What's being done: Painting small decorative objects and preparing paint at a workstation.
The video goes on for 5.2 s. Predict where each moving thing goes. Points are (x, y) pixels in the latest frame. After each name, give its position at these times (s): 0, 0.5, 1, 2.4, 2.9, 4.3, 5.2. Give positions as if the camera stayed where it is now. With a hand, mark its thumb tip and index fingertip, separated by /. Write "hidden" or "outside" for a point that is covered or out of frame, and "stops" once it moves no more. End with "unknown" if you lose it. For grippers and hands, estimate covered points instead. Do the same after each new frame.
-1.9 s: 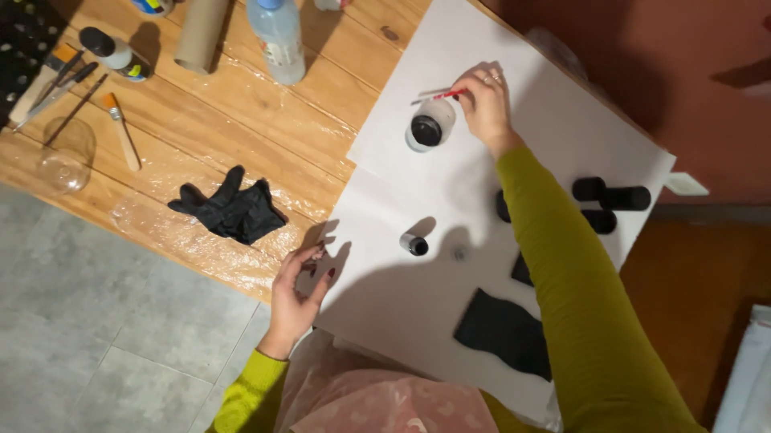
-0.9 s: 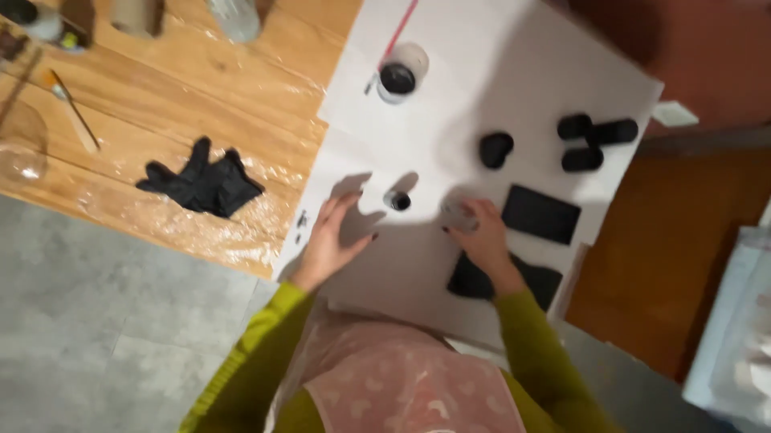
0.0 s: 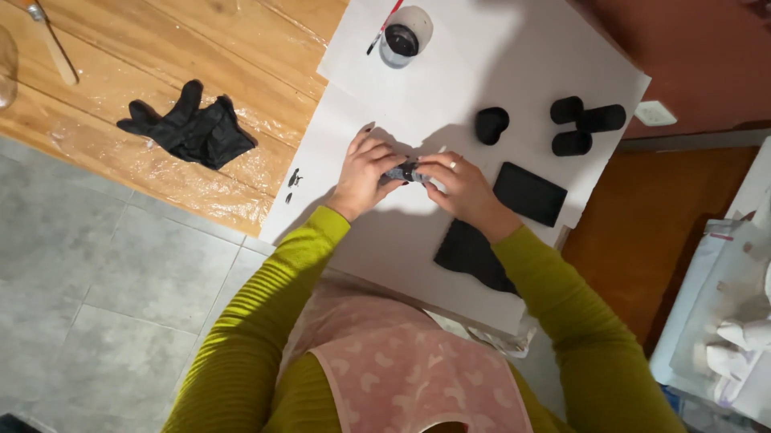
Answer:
black paint bottle: (399, 173) (403, 174) (402, 184) (36, 222) outside outside outside
clear bottle cap: (422, 173) (426, 174) (422, 184) (66, 210) outside outside outside
left hand: (403, 182)/(404, 160) (402, 182)/(406, 162) (403, 188)/(406, 168) (70, 204)/(31, 197) outside unknown
right hand: (426, 184)/(419, 167) (417, 179)/(429, 167) (422, 198)/(422, 175) (116, 208)/(104, 185) outside outside outside

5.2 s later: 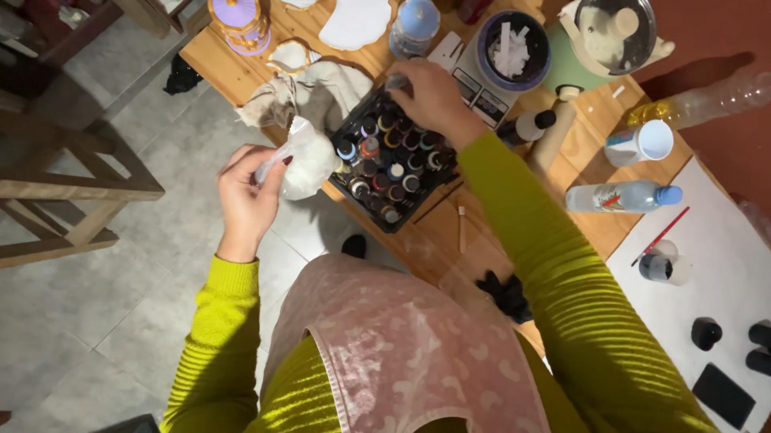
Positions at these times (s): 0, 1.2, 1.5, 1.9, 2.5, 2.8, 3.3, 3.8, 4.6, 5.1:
black paint bottle: (392, 95) (399, 121) stops
clear bottle cap: (396, 83) (393, 107) stops
white plastic bag: (302, 160) (358, 147) (361, 150) (365, 160) (375, 182) (375, 182) (375, 182) (375, 182) (375, 182) (350, 132)
white paint bottle with black label: hidden hidden (432, 151) (460, 159) (475, 172) (467, 166) (475, 187) (503, 148) (514, 227) (477, 225)
small black bottle cap: hidden hidden (453, 133) (505, 134) (530, 149) (508, 150) (516, 173) (533, 191) (550, 210) (510, 214)
left hand: (282, 161)/(281, 156) (358, 173)/(353, 149) (358, 163)/(355, 141) (434, 182)/(442, 142) (456, 189)/(449, 167) (460, 181)/(460, 154) (481, 199)/(471, 181) (487, 147)/(489, 137) (493, 271)/(503, 249) (347, 167)/(352, 163)
right hand: (391, 93)/(391, 74) (422, 182)/(424, 157) (460, 132)/(456, 121) (514, 154)/(501, 122) (534, 171)/(537, 123) (506, 160)/(511, 131) (499, 152)/(507, 163) (514, 109)/(525, 129) (535, 204)/(546, 219) (495, 210)/(502, 214)

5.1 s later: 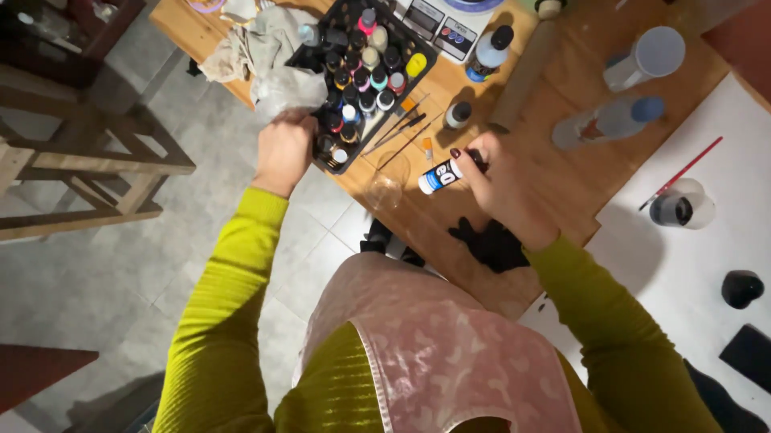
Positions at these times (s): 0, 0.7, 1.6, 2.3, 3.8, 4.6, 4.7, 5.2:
white plastic bag: (290, 91) (274, 112) (300, 106) stops
white paint bottle with black label: (442, 176) (436, 182) (489, 158) (474, 214) (424, 243) (633, 91) (630, 93) (625, 82)
small black bottle cap: (475, 160) (471, 167) hidden hidden (499, 175) (500, 165) stops
clear plastic water bottle: (605, 124) (605, 124) (605, 124) (605, 124) (605, 124) (721, 97) (717, 92) outside
blue water bottle cap: (647, 109) (647, 109) (647, 109) (647, 109) (647, 109) (676, 97) (678, 96) (688, 91)
left hand: (309, 134)/(313, 128) (342, 117)/(338, 97) (471, 161)/(470, 152) (481, 247)/(509, 210) (458, 257)/(440, 224) (629, 108)/(663, 63) (621, 111)/(651, 78) (650, 126)/(653, 89)
right hand: (457, 157)/(468, 161) (455, 161)/(461, 162) (494, 132)/(506, 141) (498, 195)/(517, 187) (498, 183)/(506, 166) (567, 119)/(611, 105) (565, 116)/(608, 99) (577, 144)/(615, 132)

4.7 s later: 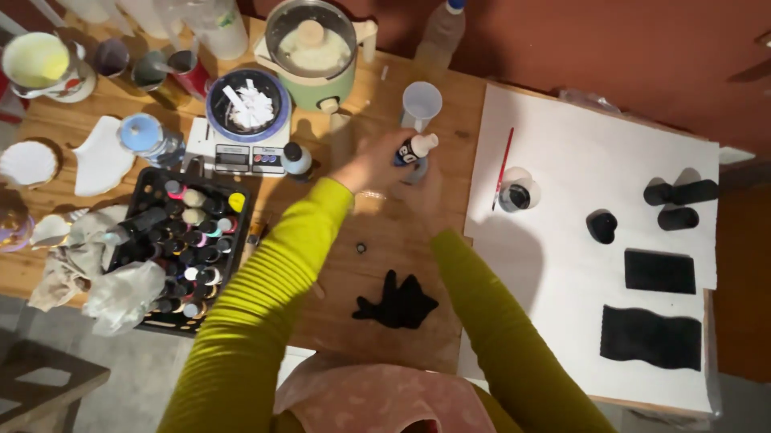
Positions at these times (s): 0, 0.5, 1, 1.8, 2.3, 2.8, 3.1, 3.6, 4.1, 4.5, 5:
white paint bottle with black label: (412, 150) (393, 153) (392, 208) (261, 327) (251, 332) (252, 331) (252, 334) (253, 331) (258, 322) (253, 329) (260, 321)
clear plastic water bottle: (416, 170) (440, 184) (501, 219) hidden hidden hidden hidden hidden hidden hidden hidden
blue water bottle cap: (422, 159) (425, 153) hidden hidden hidden hidden hidden hidden hidden hidden (375, 225)
left hand: (415, 166)/(419, 134) (431, 177)/(417, 149) (402, 213)/(399, 195) (285, 336)/(249, 304) (271, 344)/(236, 312) (277, 341)/(242, 310) (275, 342)/(240, 313) (274, 340)/(241, 311) (280, 334)/(251, 301) (277, 340)/(242, 309) (278, 335)/(248, 304)
right hand: (390, 177)/(415, 149) (402, 201)/(427, 178) (451, 223)/(481, 204) (355, 304)/(326, 249) (333, 305)/(300, 244) (341, 300)/(299, 240) (351, 293)/(300, 238) (357, 287)/(300, 233) (355, 287)/(302, 232) (355, 287)/(301, 232) (350, 292)/(307, 235)

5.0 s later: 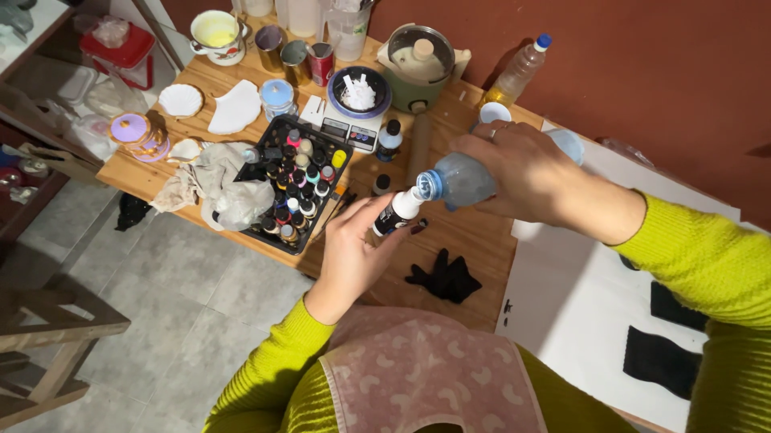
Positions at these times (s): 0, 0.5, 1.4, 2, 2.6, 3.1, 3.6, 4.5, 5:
clear plastic water bottle: (481, 174) (481, 170) (480, 169) (480, 170) (494, 161) (488, 167) (501, 163) (490, 168) (488, 171)
left hand: (404, 230)/(396, 194) (402, 227)/(394, 191) (404, 226)/(394, 191) (403, 225)/(394, 189) (407, 221)/(400, 189) (401, 226)/(395, 197) (411, 224)/(401, 191) (421, 219)/(401, 187) (417, 225)/(396, 191)
right hand: (467, 209)/(453, 152) (461, 208)/(450, 147) (461, 207)/(449, 144) (464, 208)/(451, 144) (474, 189)/(480, 143) (470, 167)/(491, 151) (484, 174)/(501, 126) (470, 197)/(457, 151) (475, 198)/(457, 149)

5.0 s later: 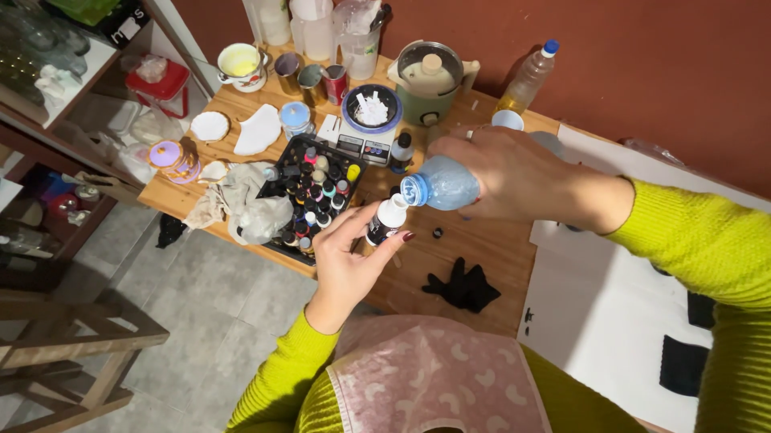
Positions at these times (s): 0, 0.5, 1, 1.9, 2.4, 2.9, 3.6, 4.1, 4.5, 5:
white paint bottle with black label: (385, 221) (384, 222) (383, 221) (388, 220) (389, 221) (392, 218) (369, 233) (378, 240) (365, 238) (364, 232)
small black bottle cap: (437, 232) (437, 232) (437, 232) (437, 232) (437, 232) (437, 232) (437, 232) (437, 232) (434, 246) (416, 216)
clear plastic water bottle: (464, 180) (446, 180) (445, 178) (451, 178) (449, 178) (445, 173) (490, 142) (481, 144) (465, 171) (465, 171)
left hand: (403, 234)/(382, 203) (402, 235)/(380, 204) (402, 234)/(381, 203) (406, 235)/(385, 203) (408, 235)/(385, 203) (409, 232)/(390, 203) (382, 245)/(366, 219) (386, 238)/(380, 217) (370, 235)/(360, 214) (379, 238)/(365, 217)
right hand: (455, 207)/(433, 161) (459, 207)/(434, 165) (456, 208)/(433, 167) (460, 210)/(437, 166) (460, 212)/(437, 164) (445, 220)/(428, 171) (478, 164)/(499, 146) (483, 184)/(511, 164) (430, 254)/(445, 236) (425, 226)/(426, 203)

